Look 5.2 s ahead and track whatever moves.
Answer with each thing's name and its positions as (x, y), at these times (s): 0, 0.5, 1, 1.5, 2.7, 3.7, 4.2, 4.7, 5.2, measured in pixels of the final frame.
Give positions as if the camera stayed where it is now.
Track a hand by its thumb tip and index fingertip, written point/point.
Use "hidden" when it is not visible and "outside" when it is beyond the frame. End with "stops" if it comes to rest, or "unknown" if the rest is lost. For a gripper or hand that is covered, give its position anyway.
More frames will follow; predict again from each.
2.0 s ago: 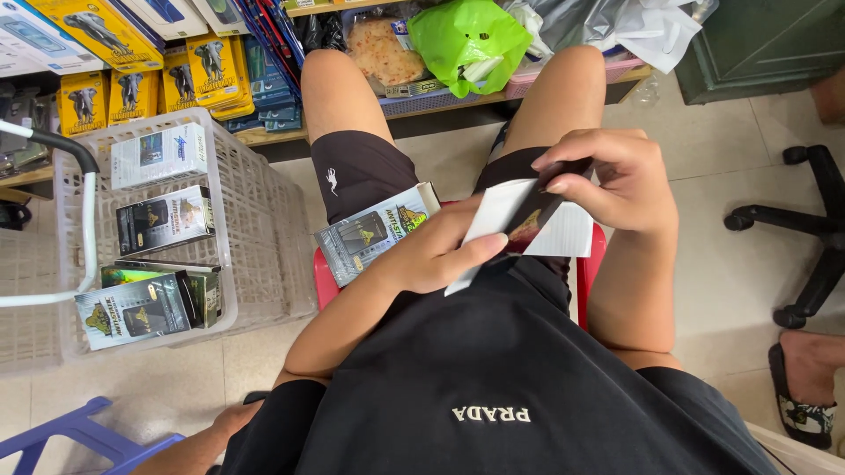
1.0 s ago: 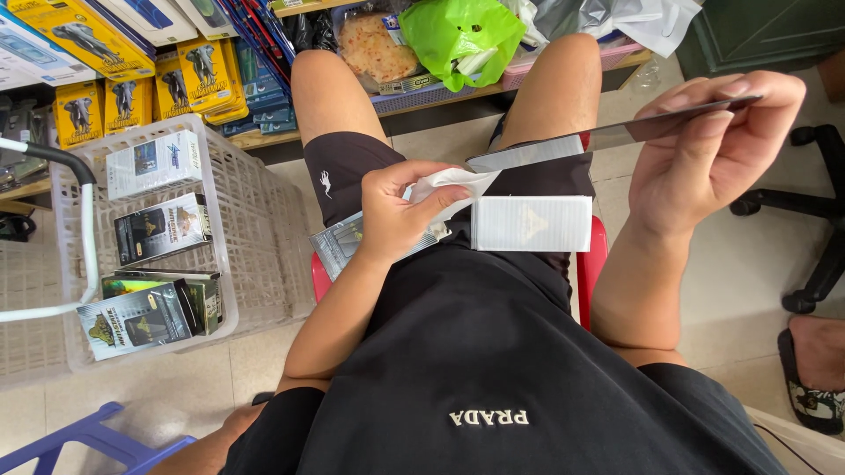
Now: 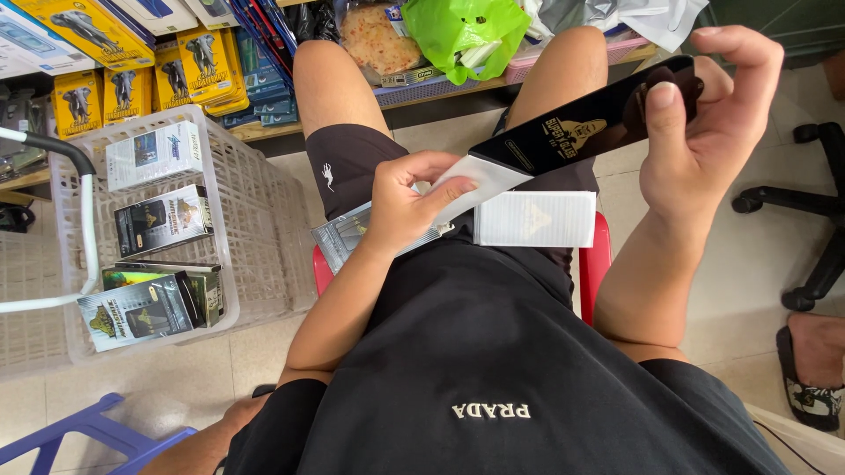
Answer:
silver screen protector box: (346, 236) (346, 236) (346, 236) (346, 236) (346, 236) (397, 164) (397, 172) (428, 184) (413, 195)
black glass screen protector: (581, 132) (552, 148) (509, 151) (499, 150) hidden hidden hidden hidden hidden
white protector sleeve: (469, 185) (474, 190) (466, 187) (461, 189) (477, 185) (504, 138) (477, 170) hidden hidden
white protector sleeve: (535, 219) (535, 219) (535, 219) (535, 219) (535, 219) (535, 219) (535, 219) (535, 219) (547, 192)
left hand: (471, 185)/(468, 167) (474, 185)/(472, 169) (464, 176)/(463, 160) (469, 182)/(468, 166) (460, 169)/(457, 162) (410, 198)/(378, 125) (416, 196)/(384, 125) (441, 236)/(438, 138) (442, 224)/(436, 148)
right hand: (659, 81)/(707, 49) (615, 103)/(658, 90) (550, 132)/(570, 99) (541, 147)/(569, 115) (492, 178)/(498, 153) (548, 154)/(580, 133) (523, 180)/(551, 159) (537, 169)/(544, 128) (580, 198)/(623, 145)

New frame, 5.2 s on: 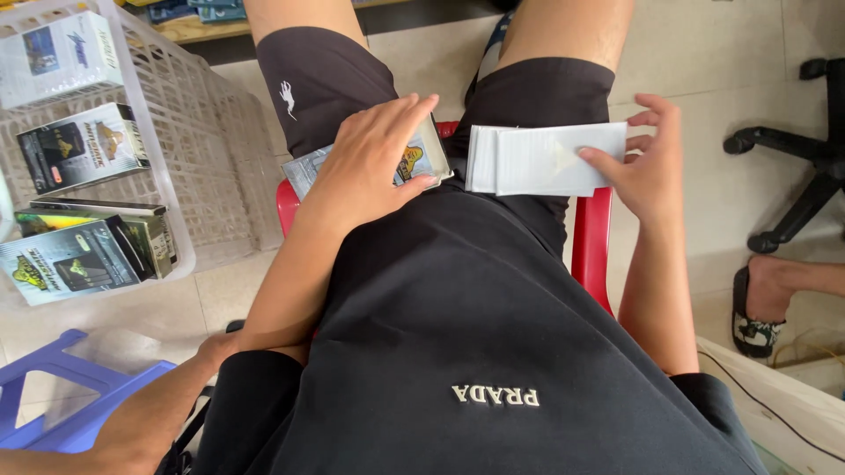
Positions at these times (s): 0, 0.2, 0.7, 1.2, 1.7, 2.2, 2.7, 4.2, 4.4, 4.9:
silver screen protector box: (403, 161) (324, 218) stops
black glass screen protector: hidden hidden hidden hidden hidden hidden (572, 138) (433, 136) (436, 140) (456, 158)
white protector sleeve: (560, 158) (576, 157) (494, 239) (482, 233) (498, 231) (492, 244) (492, 215) (415, 32) (424, 34) (433, 64)
left hand: (430, 185)/(427, 93) (449, 180)/(452, 102) (476, 282)/(550, 207) (468, 253)/(530, 192) (480, 251)/(529, 186) (483, 247)/(538, 223) (483, 226)/(533, 200) (374, 83)/(492, 104) (384, 84)/(478, 94) (417, 97)/(482, 102)
right hand: (582, 157)/(638, 98) (615, 145)/(673, 95) (537, 222)/(576, 188) (546, 194)/(546, 176) (541, 208)/(542, 187) (541, 202)/(563, 172) (609, 123)/(632, 103) (431, 292)/(390, 239) (437, 282)/(397, 217) (498, 230)/(440, 129)

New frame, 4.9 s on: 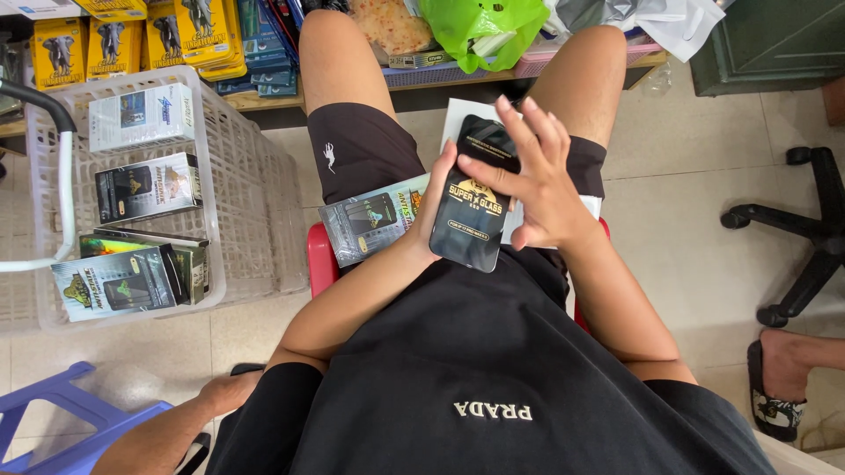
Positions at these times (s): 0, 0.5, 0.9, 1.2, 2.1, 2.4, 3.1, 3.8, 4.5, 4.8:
black glass screen protector: (475, 193) (485, 206) (487, 210) (486, 211) (501, 188) (623, 149) (623, 148) (547, 147) hidden hidden
white protector sleeve: (462, 113) (488, 114) (498, 116) (494, 117) (464, 162) (474, 162) (485, 192) (486, 185) (491, 174) (576, 130)
left hand: (444, 141)/(499, 148) (460, 150)/(520, 171) (468, 154)/(524, 191) (474, 159)/(523, 192) (465, 157)/(470, 139) (471, 172)/(457, 144) (491, 182)/(484, 139) (495, 185)/(489, 149) (495, 184)/(490, 167) (442, 233)/(447, 177)
right hand: (512, 252)/(463, 167) (533, 220)/(488, 145) (543, 212)/(499, 137) (549, 191)/(510, 118) (494, 185)/(498, 134) (707, 139)/(724, 127) (716, 136)/(741, 107) (577, 143)/(626, 115) (513, 180)/(527, 123) (615, 133)/(632, 127)

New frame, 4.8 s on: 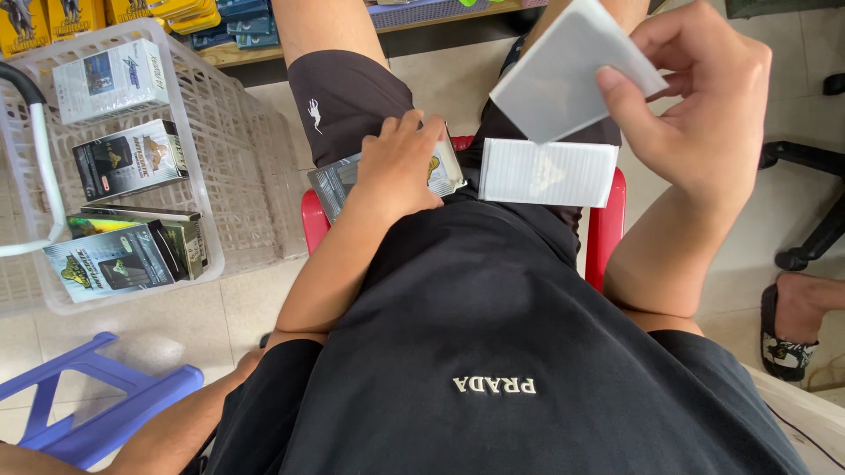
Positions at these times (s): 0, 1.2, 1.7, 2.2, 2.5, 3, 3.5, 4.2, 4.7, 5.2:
silver screen protector box: (363, 178) (432, 105) (440, 112) (455, 122) (443, 156) (432, 162) (332, 186) stops
white protector sleeve: (574, 73) (596, 129) (576, 121) hidden hidden hidden hidden hidden hidden hidden
white protector sleeve: (548, 173) (548, 173) (548, 173) (548, 173) (548, 173) (541, 174) (536, 176) (542, 159) (450, 113) hidden
left hand: (435, 200)/(437, 138) (456, 137)/(427, 43) (473, 144)/(433, 47) (479, 161)/(449, 49) (449, 195)/(461, 71) (453, 176)/(441, 95) (474, 170)/(470, 103) (474, 165)/(473, 108) (493, 220)/(395, 80) (452, 217)/(414, 114)
right hand: (620, 73)/(640, 65) (648, 168)/(722, 152) (628, 146)/(692, 125) (578, 125)/(590, 78) (518, 145)/(519, 95) (518, 146)/(517, 136) (510, 166)/(505, 134) (514, 128)/(520, 101) (533, 46)/(554, 43) (502, 112)/(475, 71)

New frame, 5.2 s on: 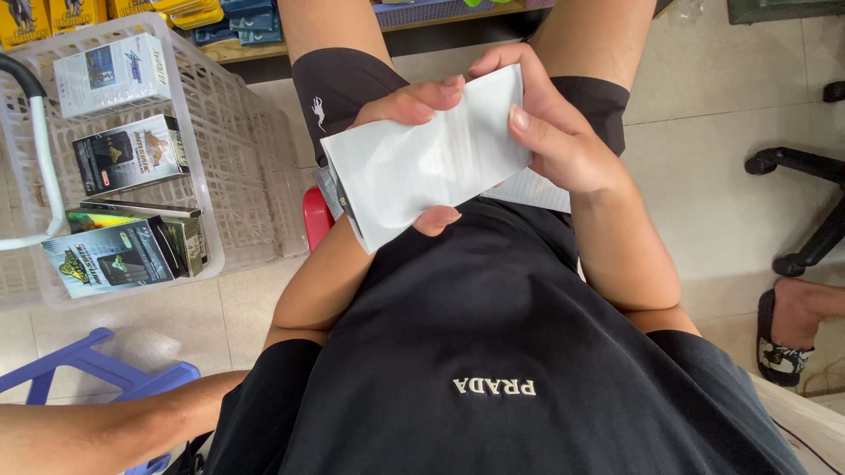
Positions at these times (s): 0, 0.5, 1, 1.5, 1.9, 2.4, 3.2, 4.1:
black glass screen protector: hidden hidden (562, 139) (520, 171) (459, 112) (424, 89) (442, 89) (515, 151)
white protector sleeve: (425, 158) (450, 156) (475, 192) (490, 151) (411, 96) (359, 55) (391, 58) (507, 114)
left hand: (457, 217)/(422, 114) (482, 210)/(478, 123) (471, 226)/(512, 197) (465, 192)/(542, 134) (401, 127)/(487, 123) (364, 73)/(451, 57) (391, 83)/(452, 67) (483, 145)/(533, 158)
right hand: (510, 114)/(483, 72) (496, 125)/(463, 61) (617, 100)/(621, 90) (586, 94)/(587, 91) (486, 171)/(496, 95) (444, 264)/(390, 204) (458, 211)/(402, 133) (604, 97)/(564, 28)

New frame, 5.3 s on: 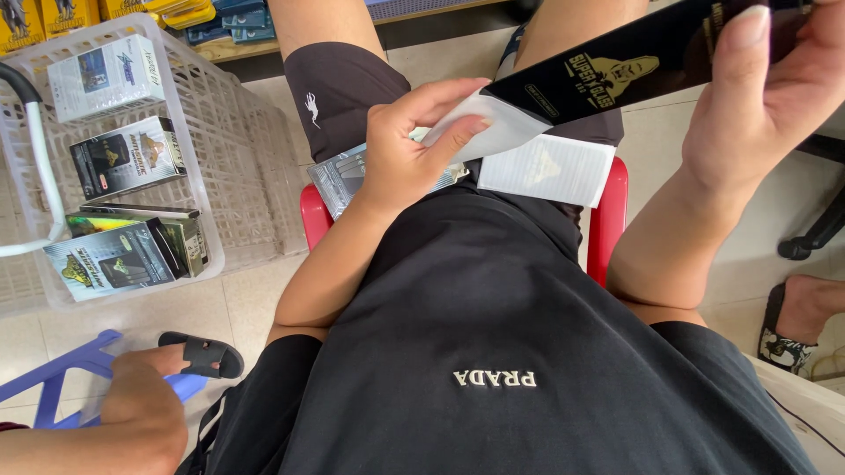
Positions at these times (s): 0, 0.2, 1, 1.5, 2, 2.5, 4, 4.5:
silver screen protector box: (343, 175) (343, 175) (343, 175) (426, 137) (418, 105) (421, 114) (433, 156) (339, 176)
black glass screen protector: (621, 69) (587, 87) hidden hidden hidden hidden hidden hidden
white protector sleeve: (488, 129) (489, 139) (496, 105) (544, 73) (616, 114) (585, 123) hidden hidden
white protector sleeve: (547, 169) (547, 169) (547, 169) (547, 169) (547, 169) (547, 169) (529, 165) (528, 91)
left hand: (484, 123)/(480, 85) (488, 126)/(487, 104) (471, 137)/(459, 104) (439, 170)/(436, 87) (443, 131)/(418, 37) (451, 138)/(419, 46) (437, 197)/(451, 81) (464, 168)/(457, 65)
right hand: (743, 27)/outside (676, 30)/outside (520, 107)/(523, 60) (600, 81)/(631, 23) (673, 152)/(778, 99) (636, 151)/(698, 124) (495, 159)/(491, 113) (556, 49)/(551, 33)

